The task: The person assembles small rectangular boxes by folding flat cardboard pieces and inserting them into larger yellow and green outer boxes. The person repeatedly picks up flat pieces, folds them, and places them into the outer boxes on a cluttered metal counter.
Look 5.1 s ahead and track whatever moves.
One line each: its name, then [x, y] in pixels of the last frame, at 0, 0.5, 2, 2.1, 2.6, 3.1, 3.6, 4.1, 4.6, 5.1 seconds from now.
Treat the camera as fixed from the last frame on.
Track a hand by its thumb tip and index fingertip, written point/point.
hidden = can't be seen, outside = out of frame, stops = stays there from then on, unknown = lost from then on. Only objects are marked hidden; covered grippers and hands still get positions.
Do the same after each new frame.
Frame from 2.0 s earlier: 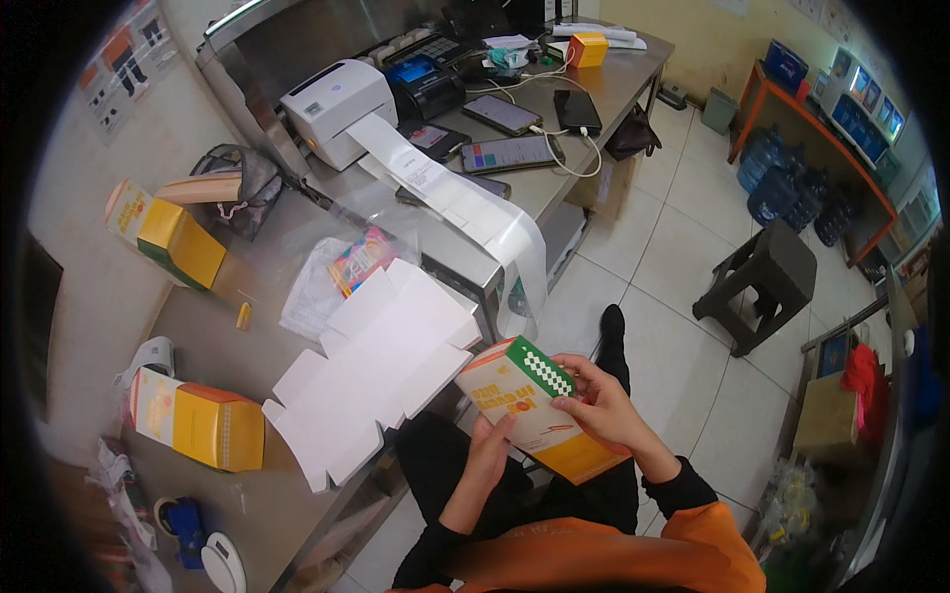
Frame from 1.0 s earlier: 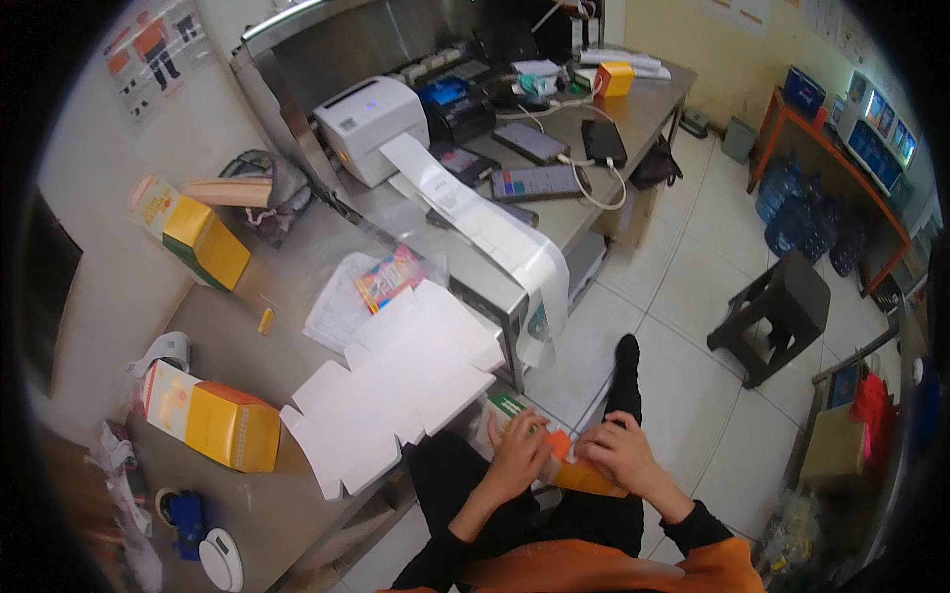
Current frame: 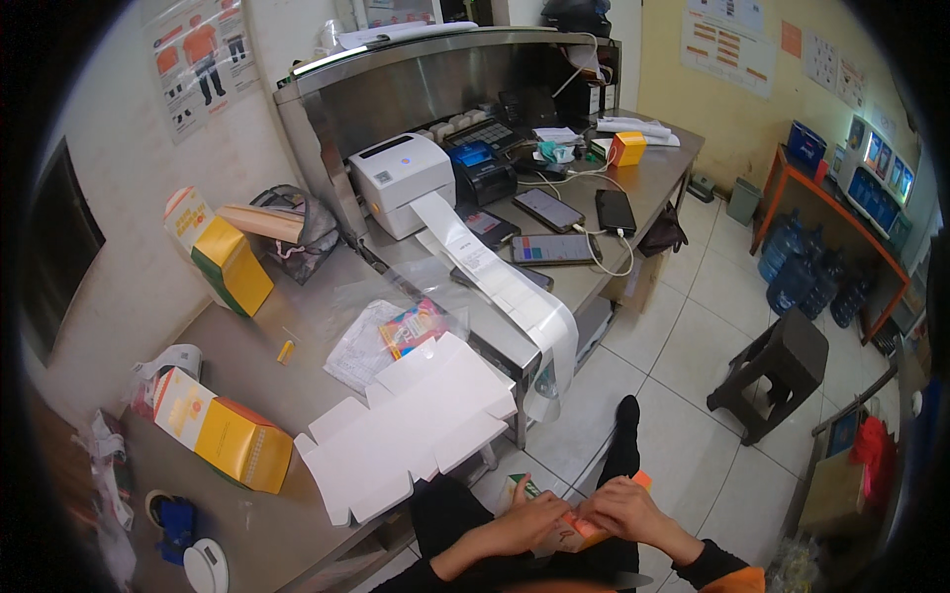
yellow, green and white folding carton: [564, 522] [545, 511] [547, 510] [546, 511] [556, 506] [551, 525] [565, 499] [559, 549] [554, 562] [556, 562]
left hand: [549, 522]/[565, 514] [551, 538]/[562, 526] [549, 525]/[551, 514] [552, 525]/[553, 514] [510, 508]/[525, 501] [547, 513]/[544, 517] [554, 515]/[561, 506] [529, 548]/[536, 552] [536, 562]/[540, 552] [546, 559]/[546, 550]
right hand: [586, 521]/[582, 513] [576, 531]/[580, 522] [567, 517]/[559, 512] [569, 518]/[561, 513] [593, 494]/[586, 476] [577, 515]/[572, 506] [568, 522]/[566, 517] [577, 535]/[574, 519] [562, 541]/[561, 538] [558, 544]/[558, 542]

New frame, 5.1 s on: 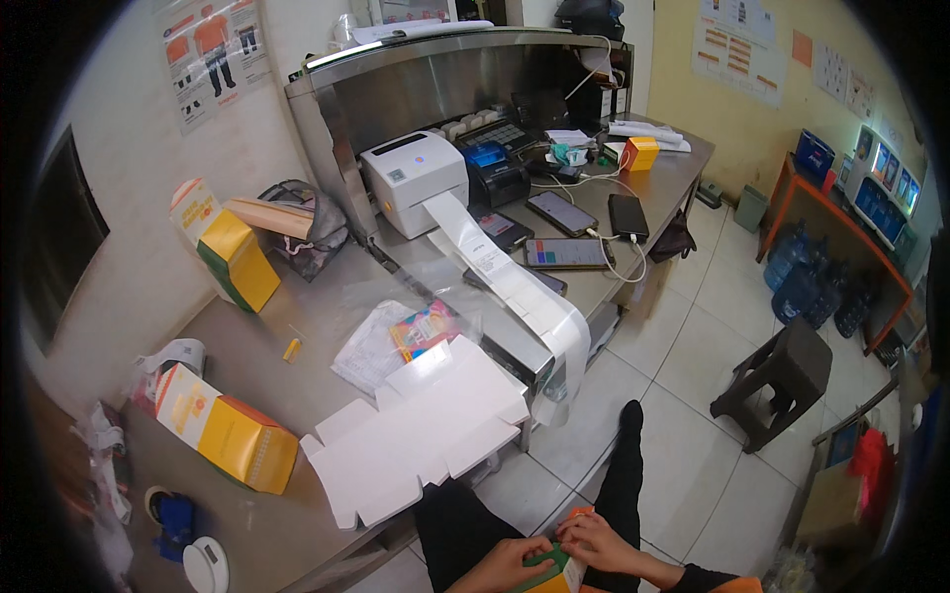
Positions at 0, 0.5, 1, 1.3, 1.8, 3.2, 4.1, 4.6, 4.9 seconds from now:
yellow, green and white folding carton: [561, 566] [573, 560] [580, 550] [550, 499] [559, 515] [446, 537] [252, 442] [270, 443] [272, 433]
left hand: [552, 563]/[552, 555] [558, 555]/[565, 544] [555, 566]/[575, 548] [542, 535]/[534, 520] [545, 521]/[538, 502] [418, 568]/[351, 519] [216, 427]/[207, 432] [244, 415]/[237, 394] [241, 407]/[237, 390]
right hand: [564, 549]/[563, 547] [566, 547]/[559, 545] [575, 550]/[571, 549] [624, 481]/[628, 457] [571, 508]/[571, 502] [423, 520]/[417, 511] [198, 432]/[199, 417] [217, 414]/[224, 406] [220, 420]/[213, 408]

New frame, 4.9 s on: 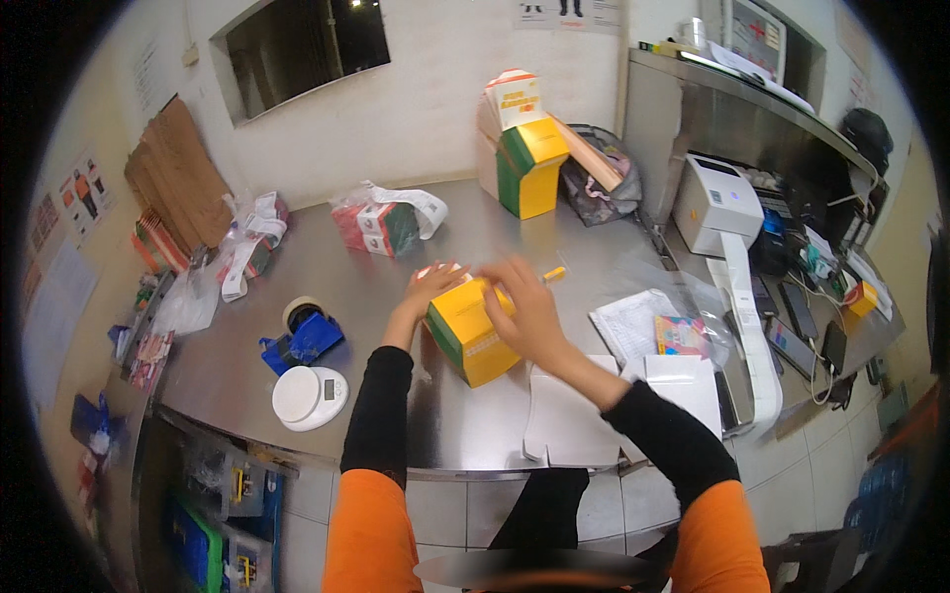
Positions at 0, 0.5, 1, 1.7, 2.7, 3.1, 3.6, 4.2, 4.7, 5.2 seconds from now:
yellow, green and white folding carton: [623, 412] [625, 406] [624, 407] [719, 538] [648, 552] [643, 538] [669, 534] [668, 539] [658, 545] [650, 548]
left hand: [460, 287]/[462, 269] [425, 249]/[434, 239] [520, 444]/[544, 428] [747, 566]/[743, 560] [663, 539]/[656, 548] [662, 547]/[656, 543] [675, 533]/[667, 495] [677, 555]/[684, 550] [665, 548]/[668, 539] [663, 555]/[669, 549]
right hand: [485, 295]/[487, 280] [564, 457]/[559, 428] [579, 429]/[580, 425] outside [660, 562]/[668, 556] [656, 547]/[663, 542] [713, 543]/[698, 541] [691, 548]/[693, 540] [693, 543]/[690, 543] [670, 553]/[669, 546]

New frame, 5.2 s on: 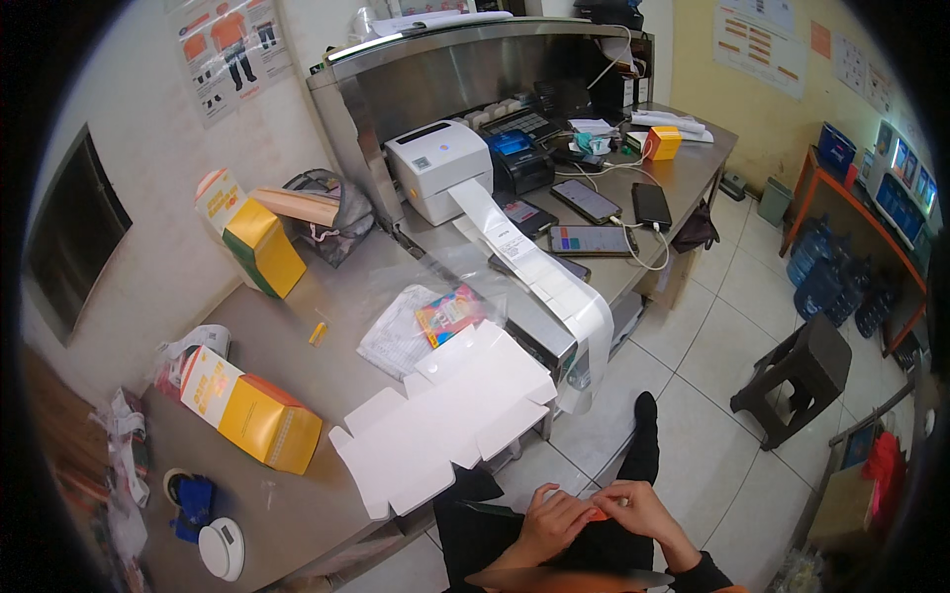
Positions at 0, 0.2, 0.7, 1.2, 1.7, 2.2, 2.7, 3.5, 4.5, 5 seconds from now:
yellow, green and white folding carton: [579, 507] [578, 509] [582, 522] [578, 527] [545, 535] [519, 538] [563, 495] [576, 516] [562, 524] [555, 526]
left hand: [588, 511]/[589, 504] [583, 516]/[588, 509] [574, 535]/[585, 522] [575, 537]/[586, 525] [605, 589]/[605, 590] [588, 586]/[601, 584] [491, 458]/[517, 445] [569, 514]/[569, 499] [545, 541]/[560, 528] [551, 541]/[562, 534]
right hand: [598, 503]/[594, 496] [601, 504]/[593, 500] [599, 520]/[588, 519] [592, 526]/[583, 525] [596, 585]/[572, 584] [585, 565]/[570, 563] [594, 491]/[605, 466] [603, 517]/[593, 508] [587, 541]/[581, 532] [577, 545]/[574, 533]

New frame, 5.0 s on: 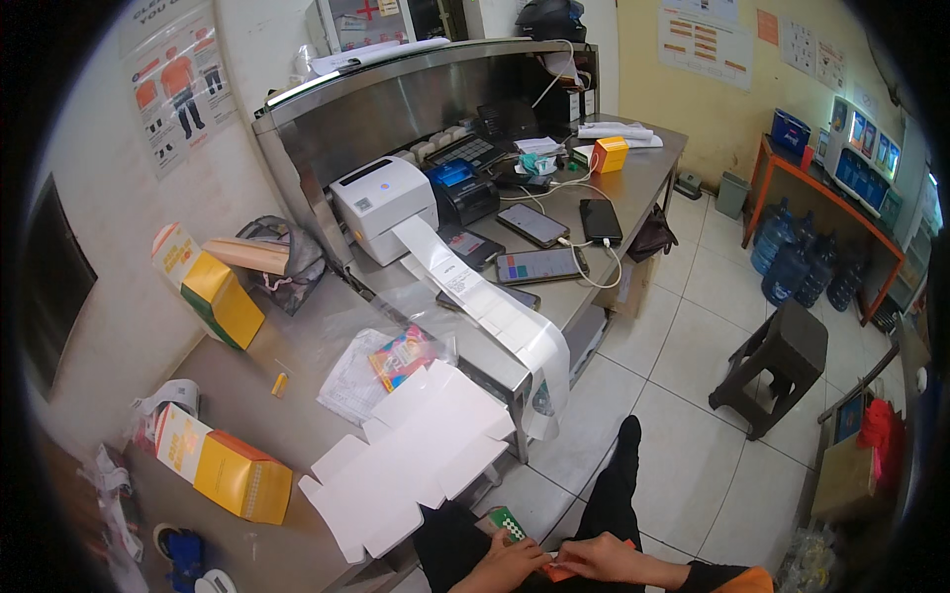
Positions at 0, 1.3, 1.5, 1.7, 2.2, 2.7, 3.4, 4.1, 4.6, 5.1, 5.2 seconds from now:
yellow, green and white folding carton: [537, 551] [551, 539] [551, 539] [557, 558] [559, 557] [554, 533] [555, 540] [553, 569] [577, 551] stops
left hand: [536, 566]/[546, 558] [558, 554]/[560, 544] [562, 554]/[562, 543] [553, 553]/[558, 547] [502, 550]/[522, 556] [523, 542]/[523, 546] [553, 558]/[551, 553] [508, 574]/[518, 572] [562, 566]/[557, 562] [560, 558]/[561, 551] [560, 557]/[562, 550]
right hand: [562, 568]/[557, 557] [571, 542]/[559, 543] [572, 541]/[562, 541] [577, 544]/[567, 534] [587, 539]/[577, 530] [561, 560]/[554, 551] [555, 555]/[558, 547] [564, 558]/[560, 556] [567, 560]/[566, 559] [566, 549]/[564, 547] [567, 549]/[564, 546]

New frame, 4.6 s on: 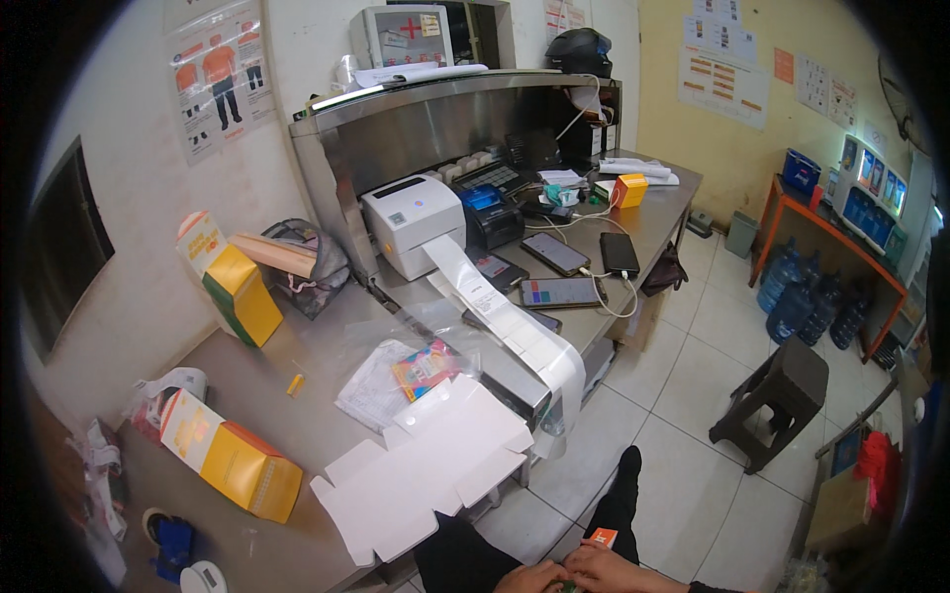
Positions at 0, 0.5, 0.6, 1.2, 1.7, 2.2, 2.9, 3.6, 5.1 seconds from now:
yellow, green and white folding carton: [582, 566] [587, 565] [587, 566] [584, 553] [571, 567] [565, 546] [303, 569] [239, 460] [227, 471]
left hand: [567, 579]/[561, 576] [566, 572]/[567, 565] [565, 572]/[567, 564] [554, 585]/[539, 541] [543, 554]/[546, 552] [530, 544]/[526, 530] [352, 569]/[299, 524] [229, 449]/[215, 453] [265, 501]/[246, 469]
right hand: [571, 575]/[570, 574] [570, 565]/[568, 563] [571, 564]/[568, 562] [595, 523]/[593, 504] [575, 546]/[569, 532] [574, 544]/[572, 526] [334, 505]/[327, 506] [206, 415]/[212, 396] [381, 506]/[375, 501]

